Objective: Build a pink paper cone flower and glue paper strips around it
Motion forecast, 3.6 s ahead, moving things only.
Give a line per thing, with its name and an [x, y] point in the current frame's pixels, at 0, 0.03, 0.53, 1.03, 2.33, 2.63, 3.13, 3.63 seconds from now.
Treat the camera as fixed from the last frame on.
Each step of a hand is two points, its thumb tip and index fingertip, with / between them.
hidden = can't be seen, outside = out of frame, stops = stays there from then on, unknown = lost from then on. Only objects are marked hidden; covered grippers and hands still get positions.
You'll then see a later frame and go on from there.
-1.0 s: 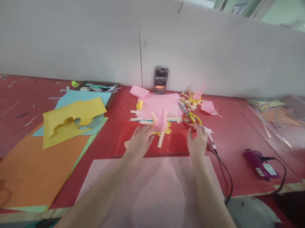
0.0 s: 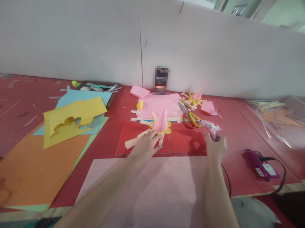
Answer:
pink hot glue gun: [212, 128] [211, 127] [186, 128] [184, 129] [180, 129] stops
left hand: [162, 145]/[162, 140] [162, 145]/[162, 141] [161, 144]/[164, 144] [163, 144]/[165, 147] [160, 141]/[160, 146] stops
right hand: [207, 133]/[214, 133] [206, 133]/[212, 133] [182, 134]/[191, 129] [182, 135]/[189, 130] [181, 136]/[185, 131] stops

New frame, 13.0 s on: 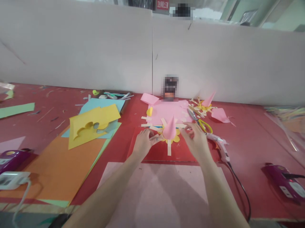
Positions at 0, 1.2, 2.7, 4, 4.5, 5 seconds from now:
left hand: [158, 137]/[153, 138] [159, 136]/[159, 139] [159, 132]/[163, 127] [154, 129]/[155, 130] [155, 129]/[156, 126] [158, 133]/[159, 133]
right hand: [183, 131]/[184, 126] [190, 133]/[187, 139] [176, 143]/[175, 144] stops

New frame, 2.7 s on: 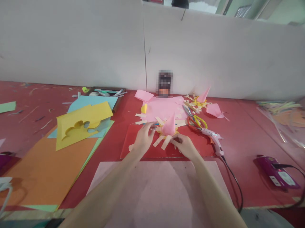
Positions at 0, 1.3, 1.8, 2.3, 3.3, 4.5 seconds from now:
left hand: [154, 129]/[157, 124] [149, 127]/[149, 127] [149, 126]/[150, 124] [153, 130]/[153, 131] [147, 132]/[152, 128] [152, 124]/[154, 124]

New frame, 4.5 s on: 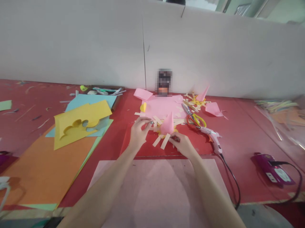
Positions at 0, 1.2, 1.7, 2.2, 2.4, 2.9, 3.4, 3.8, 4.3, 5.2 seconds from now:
cream paper strip: [146, 118] [152, 131] [161, 147] [161, 147] [161, 147] [161, 147] [161, 147] [161, 145] [156, 150] [154, 152]
left hand: [151, 123]/[153, 123] [148, 122]/[151, 122] [155, 127]/[155, 133] [147, 127]/[146, 128] [147, 124]/[148, 125] [165, 139]/[164, 128] [162, 138]/[162, 125] [160, 134]/[161, 134] [162, 147]/[158, 146] [166, 138]/[166, 138]
right hand: [169, 138]/[169, 140] [170, 138]/[169, 140] [170, 138]/[169, 139] [170, 138]/[170, 140] [173, 135]/[172, 136] [176, 134]/[177, 137] [174, 135]/[174, 138] [175, 134]/[175, 137] [173, 135]/[174, 138] [172, 134]/[172, 136]

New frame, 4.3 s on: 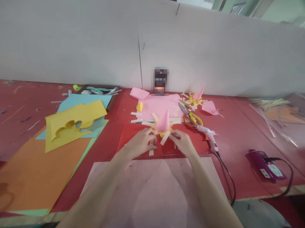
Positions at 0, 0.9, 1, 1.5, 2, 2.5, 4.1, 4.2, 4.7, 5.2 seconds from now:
left hand: [158, 147]/[155, 147] [162, 138]/[162, 138] [162, 138]/[161, 141] [163, 140]/[161, 144] [163, 139]/[163, 144] [163, 137]/[163, 141] [152, 133]/[153, 133] [152, 133]/[154, 132] [151, 131]/[152, 126] [158, 139]/[158, 133]

